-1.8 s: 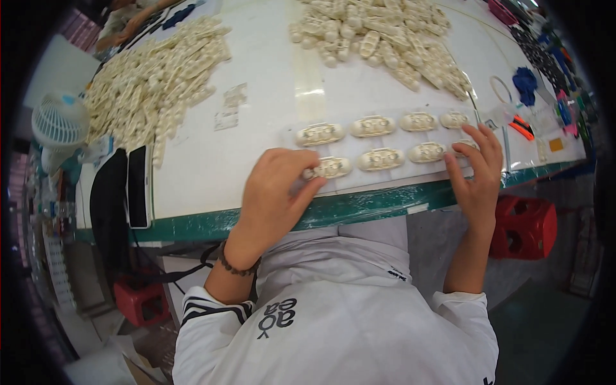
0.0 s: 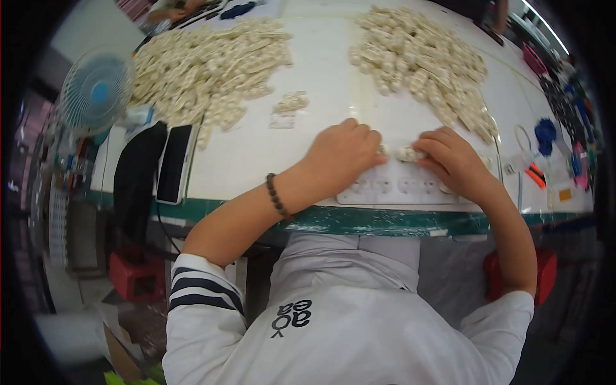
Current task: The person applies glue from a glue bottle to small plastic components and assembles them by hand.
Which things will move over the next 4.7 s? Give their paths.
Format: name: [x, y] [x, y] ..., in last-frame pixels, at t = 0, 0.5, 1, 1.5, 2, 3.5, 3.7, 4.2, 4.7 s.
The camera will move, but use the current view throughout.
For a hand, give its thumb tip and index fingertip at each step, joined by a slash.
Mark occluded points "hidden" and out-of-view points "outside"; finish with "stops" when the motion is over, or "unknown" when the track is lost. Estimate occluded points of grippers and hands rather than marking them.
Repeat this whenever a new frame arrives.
cream plastic component: [379, 151] [236, 118] [227, 107] hidden hidden hidden hidden hidden hidden
cream plastic component: [409, 152] [276, 96] hidden hidden hidden hidden hidden hidden hidden
cream plastic component: [410, 157] [278, 108] hidden hidden hidden hidden hidden hidden hidden
cream plastic component: [449, 159] [449, 159] [449, 159] [451, 154] [431, 141] hidden hidden hidden hidden
cream plastic component: [448, 188] [448, 188] [448, 188] [453, 183] [427, 147] hidden hidden hidden hidden
cream plastic component: hidden hidden hidden hidden hidden [353, 57] [353, 57] [334, 77] [305, 122]
cream plastic component: hidden hidden hidden hidden hidden hidden hidden [362, 68] [339, 109]
left hand: [371, 160]/[363, 142] [249, 121]/[234, 121] [244, 102]/[231, 101] [447, 193]/[444, 171] [428, 154]/[416, 135] [314, 110]/[310, 96] [336, 87]/[336, 75] [326, 80]/[335, 75] [287, 121]/[317, 112]
right hand: [420, 159]/[413, 144] [296, 107]/[288, 101] [336, 101]/[320, 87] [479, 196]/[476, 171] [480, 197]/[480, 178] [374, 77]/[377, 57] [379, 82]/[377, 59] [367, 72]/[364, 69] [363, 93]/[344, 90]

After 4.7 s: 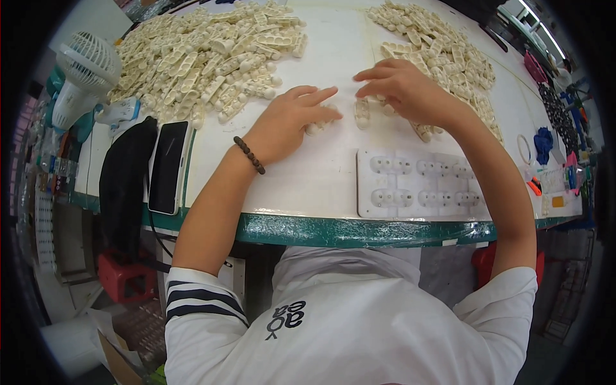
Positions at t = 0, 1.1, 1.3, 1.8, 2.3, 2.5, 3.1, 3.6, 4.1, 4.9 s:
cream plastic component: [322, 121] [370, 161] stops
cream plastic component: [362, 111] [435, 167] [417, 166] stops
cream plastic component: hidden hidden [393, 107] [375, 109] [378, 170] [401, 196] [375, 196] stops
cream plastic component: hidden hidden [419, 118] [412, 114] [438, 115] [437, 197] [414, 198] stops
cream plastic component: hidden hidden hidden hidden [387, 94] [387, 94] [387, 94] [369, 83] [338, 82] [338, 97]
cream plastic component: hidden hidden hidden hidden hidden hidden hidden hidden [380, 93] [476, 201]
left hand: [301, 119]/[335, 111] [391, 144]/[389, 130] [393, 119]/[392, 106] [379, 120]/[368, 104] [386, 179]/[380, 155] [395, 207]/[400, 187] [368, 205]/[376, 184] [358, 87]/[362, 79] [329, 83]/[319, 84] [336, 108]/[333, 95]
right hand: [385, 95]/[364, 89] [438, 158]/[436, 144] [426, 131]/[427, 116] [409, 126]/[408, 102] [449, 133]/[439, 113] [449, 202]/[442, 184] [422, 208]/[419, 191] [389, 106]/[382, 91] [376, 103]/[372, 88] [478, 210]/[479, 196]

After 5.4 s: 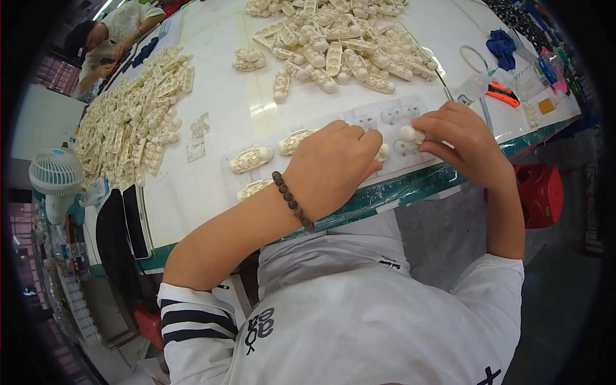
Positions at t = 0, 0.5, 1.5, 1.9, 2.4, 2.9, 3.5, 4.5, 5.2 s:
cream plastic component: [379, 152] [366, 157] stops
cream plastic component: [414, 135] [422, 145] [414, 143] stops
cream plastic component: [282, 85] [286, 85] [266, 99] [273, 95] [271, 94] [252, 115] [243, 112] [369, 112] [357, 122]
cream plastic component: hidden hidden [242, 60] [272, 57] [353, 77] [284, 98] [276, 105] [396, 115] [397, 114]
left hand: [377, 168]/[368, 152] [277, 95]/[280, 82] [259, 110]/[258, 84] [269, 107]/[267, 81] [268, 105]/[269, 84] [238, 106]/[238, 103] [231, 118]/[238, 104] [365, 126]/[356, 112] [352, 134]/[345, 113]
right hand: [425, 150]/[419, 129] [433, 150]/[424, 138] [269, 68]/[257, 55] [286, 62]/[270, 63] [361, 85]/[346, 72] [298, 103]/[289, 95] [292, 101]/[276, 95] [415, 121]/[405, 108] [421, 116]/[405, 101]

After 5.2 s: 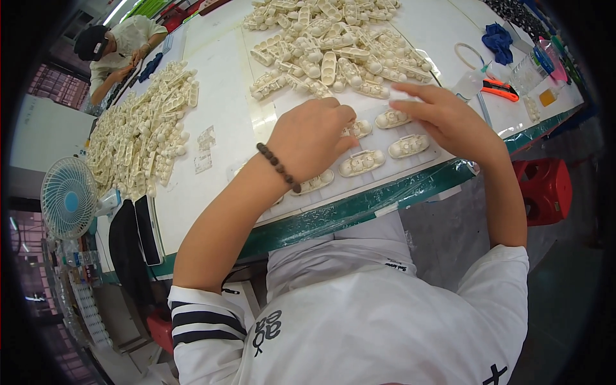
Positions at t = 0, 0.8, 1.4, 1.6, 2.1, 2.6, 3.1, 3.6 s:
cream plastic component: [354, 129] [350, 133] [350, 133] [350, 133] [350, 133] [350, 133] [350, 133] [377, 122]
cream plastic component: [394, 118] [394, 122] [414, 110] stops
thin gray metal tool: [484, 110] [484, 110] [457, 115] [453, 116] [398, 157] [214, 141] [239, 147] [244, 151]
left hand: [350, 141]/[342, 120] [210, 198]/[218, 180] [206, 182]/[216, 163] [208, 185]/[217, 166] [249, 180]/[250, 149] [230, 133]/[244, 143] [256, 138]/[257, 143] [259, 143]/[258, 143]
right hand: [417, 119]/[401, 105] [408, 127]/[394, 114] [458, 130]/[465, 120] [463, 131]/[466, 120] [414, 173]/[414, 160] [380, 169]/[383, 143] [332, 177]/[337, 136] [394, 126]/[381, 106]

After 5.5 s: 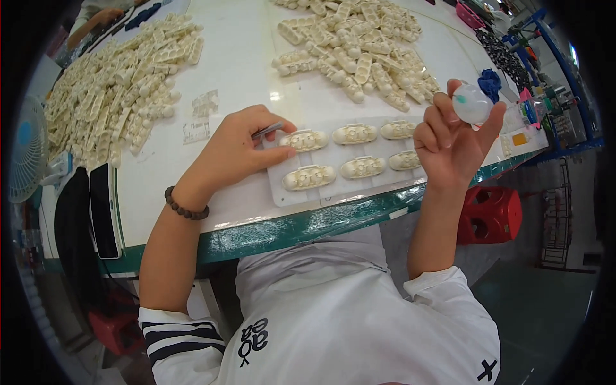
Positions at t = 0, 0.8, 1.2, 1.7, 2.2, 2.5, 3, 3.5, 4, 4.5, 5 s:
thin gray metal tool: [267, 131] [281, 126] [281, 127] [280, 127] [280, 127] [280, 128] [272, 127] [270, 129] [266, 128] stops
translucent glue bottle with green tip: [472, 104] [366, 122] [363, 123] [380, 127] [384, 134] [385, 134] [422, 139] [416, 137] [444, 151] [431, 145] [458, 151]
left hand: [288, 154]/[291, 133] [295, 156]/[293, 135] [294, 157]/[292, 135] [294, 156]/[291, 136] [295, 157]/[291, 135] [294, 157]/[292, 135] [290, 162]/[291, 136] [288, 162]/[290, 135] [288, 152]/[287, 137] [284, 136]/[283, 138] [282, 137]/[282, 136]
right hand: [497, 105]/[454, 85] [334, 119]/[347, 115] [330, 117]/[346, 114] [350, 121]/[368, 113] [356, 123]/[378, 119] [359, 123]/[379, 121] [407, 125]/[420, 122] [396, 124]/[412, 119] [426, 135]/[437, 129] [411, 132]/[429, 130] [447, 137]/[453, 138]

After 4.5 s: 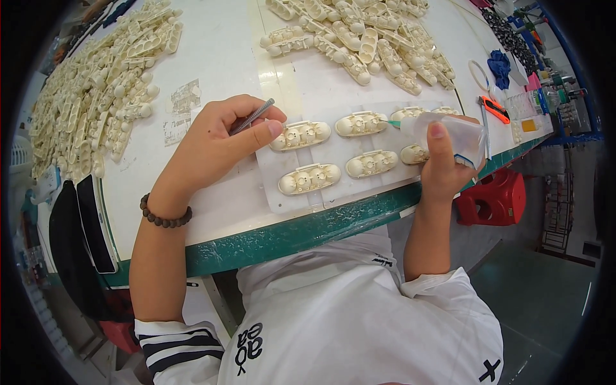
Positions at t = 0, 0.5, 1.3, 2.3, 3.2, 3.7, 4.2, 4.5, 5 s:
thin gray metal tool: [252, 116] [251, 116] [249, 118] [244, 117] [244, 117] [240, 116] [257, 96] stops
translucent glue bottle with green tip: [449, 138] [475, 143] [485, 147] [490, 145] [496, 149] [499, 158] [398, 203] [389, 200] [422, 207]
left hand: [277, 128]/[277, 128] [275, 128]/[276, 126] [273, 128]/[274, 126] [265, 127]/[268, 125] [263, 126]/[267, 126] [263, 125]/[267, 125] [276, 108]/[282, 111] stops
right hand: [427, 122]/[445, 119] [463, 126]/[469, 127] [473, 130]/[478, 131] [484, 130]/[483, 132] [495, 131]/[494, 133] [499, 146]/[500, 147] [384, 214]/[391, 166] [367, 205]/[382, 166] [413, 211]/[416, 174]

